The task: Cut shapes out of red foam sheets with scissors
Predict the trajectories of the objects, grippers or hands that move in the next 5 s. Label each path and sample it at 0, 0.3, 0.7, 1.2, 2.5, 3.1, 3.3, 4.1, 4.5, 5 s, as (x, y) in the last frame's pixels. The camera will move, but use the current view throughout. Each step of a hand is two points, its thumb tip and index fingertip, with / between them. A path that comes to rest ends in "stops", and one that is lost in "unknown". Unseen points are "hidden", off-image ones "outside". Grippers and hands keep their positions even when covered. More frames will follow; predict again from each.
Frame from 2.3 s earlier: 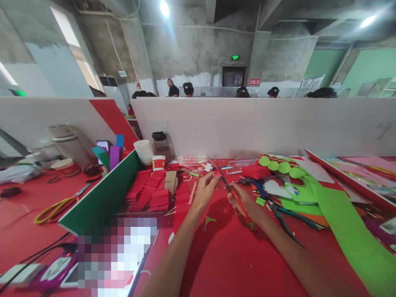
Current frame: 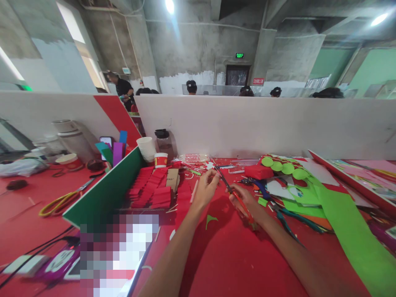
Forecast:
scissors with red and yellow handles: (235, 194) (234, 194) (234, 193) (234, 194) (236, 194) (234, 194) (234, 194) (234, 194) (238, 188) (241, 186)
left hand: (220, 174)/(219, 181) (220, 174)/(219, 181) (220, 174)/(219, 181) (221, 175)/(218, 182) (221, 176)/(219, 184) (221, 176)/(218, 184) (221, 176)/(218, 185) (221, 176)/(218, 185) (221, 179)/(219, 186) (221, 183)/(216, 182)
right hand: (227, 195)/(226, 195) (227, 195)/(226, 195) (228, 194)/(226, 194) (229, 194)/(226, 194) (229, 194)/(228, 196) (229, 194)/(227, 196) (228, 193)/(226, 195) (227, 195)/(226, 195) (234, 187)/(231, 189) (246, 174)/(235, 189)

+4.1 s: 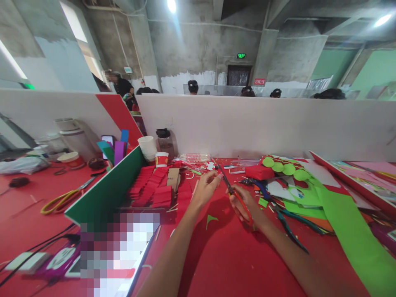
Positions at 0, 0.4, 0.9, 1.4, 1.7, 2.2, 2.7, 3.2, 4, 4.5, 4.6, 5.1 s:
scissors with red and yellow handles: (235, 195) (239, 189) (242, 187) (243, 183) (243, 184) (245, 181) (243, 183) (235, 194) stops
small red foam piece: (220, 174) (221, 176) (221, 179) (229, 188) (230, 191) (228, 187) (230, 188) (216, 173) stops
left hand: (222, 176)/(219, 185) (222, 179)/(220, 186) (222, 183)/(217, 182) (229, 190)/(231, 193) (231, 193)/(230, 191) (228, 184)/(228, 191) (230, 187)/(228, 193) (217, 173)/(215, 179) (219, 176)/(219, 180) stops
right hand: (227, 195)/(226, 195) (234, 188)/(232, 189) (247, 175)/(235, 190) (233, 188)/(235, 183) (232, 189)/(235, 183) (234, 188)/(238, 182) (232, 190)/(235, 183) (226, 197)/(227, 192) (227, 194)/(225, 193) unknown

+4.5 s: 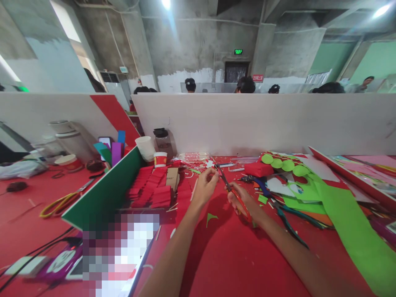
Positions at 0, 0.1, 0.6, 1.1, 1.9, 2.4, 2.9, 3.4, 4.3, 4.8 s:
scissors with red and yellow handles: (233, 192) (233, 192) (233, 192) (234, 192) (234, 193) (234, 193) (234, 193) (233, 193) (234, 191) (241, 180)
small red foam piece: (216, 172) (216, 171) (216, 172) (217, 172) (218, 173) (219, 173) (219, 174) (219, 174) (220, 176) (230, 189)
left hand: (218, 175)/(218, 179) (219, 175)/(218, 179) (219, 174)/(218, 179) (219, 174)/(218, 179) (221, 176)/(219, 181) (221, 174)/(219, 182) (222, 176)/(219, 184) (222, 176)/(219, 184) (221, 179)/(221, 186) (234, 191)/(230, 199)

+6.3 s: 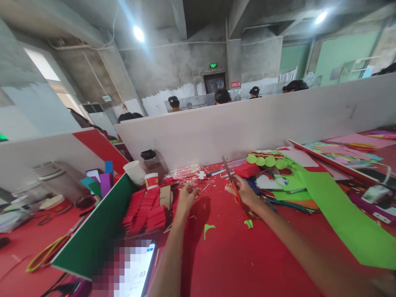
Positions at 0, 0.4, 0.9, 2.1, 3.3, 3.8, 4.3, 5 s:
scissors with red and yellow handles: (233, 182) (231, 190) (237, 195) (235, 196) (234, 197) (233, 196) (235, 198) (239, 200)
red foam sheet with cut edge: hidden hidden (196, 215) (196, 215) (197, 213) (209, 215) (225, 225) (239, 237)
left hand: (202, 187)/(197, 189) (200, 196)/(201, 197) (199, 198)/(202, 198) (194, 195)/(196, 194) (199, 198)/(202, 197) (215, 205)/(217, 203) (233, 218)/(233, 213) (247, 240)/(246, 236)
right hand: (224, 189)/(227, 182) (231, 194)/(230, 189) (239, 199)/(236, 193) (241, 200)/(241, 195) (240, 197)/(239, 200) (238, 197)/(237, 197) (235, 209)/(235, 198) (235, 201)/(233, 192)

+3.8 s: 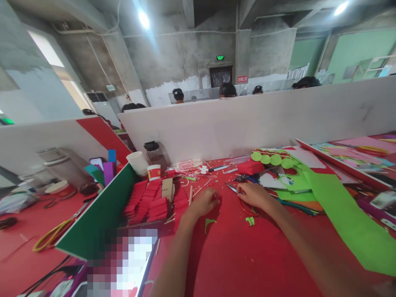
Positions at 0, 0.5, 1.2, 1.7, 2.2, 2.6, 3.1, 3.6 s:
scissors with red and yellow handles: (240, 193) (243, 195) (247, 197) stops
red foam sheet with cut edge: (210, 210) (226, 221) (239, 233) (250, 221) (237, 181) (234, 177) (210, 180) hidden
left hand: (216, 201)/(218, 199) (235, 214)/(235, 209) (247, 237)/(246, 232) (232, 207)/(233, 208) (215, 207)/(227, 198) (212, 206)/(217, 211) (201, 178)/(201, 176) unknown
right hand: (240, 194)/(239, 194) (237, 205)/(236, 195) (237, 197)/(235, 188) (230, 188)/(232, 196) (239, 175)/(239, 168) (239, 175)/(243, 160) (233, 179)/(232, 171) (238, 193)/(232, 186)

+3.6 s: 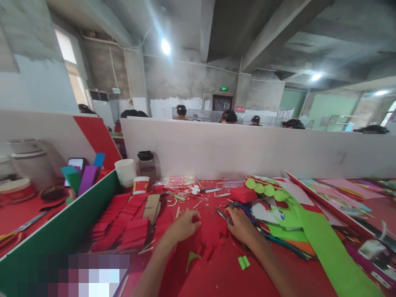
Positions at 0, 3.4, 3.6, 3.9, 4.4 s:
red foam sheet with cut edge: hidden (204, 231) (205, 235) (209, 252) (205, 253)
pale pink pencil: (178, 213) (222, 207) (219, 217) (217, 228) (213, 228)
right hand: (229, 223)/(224, 214) (230, 201)/(228, 207) (224, 207)/(226, 216) (219, 220)/(222, 223) (210, 229)/(213, 229)

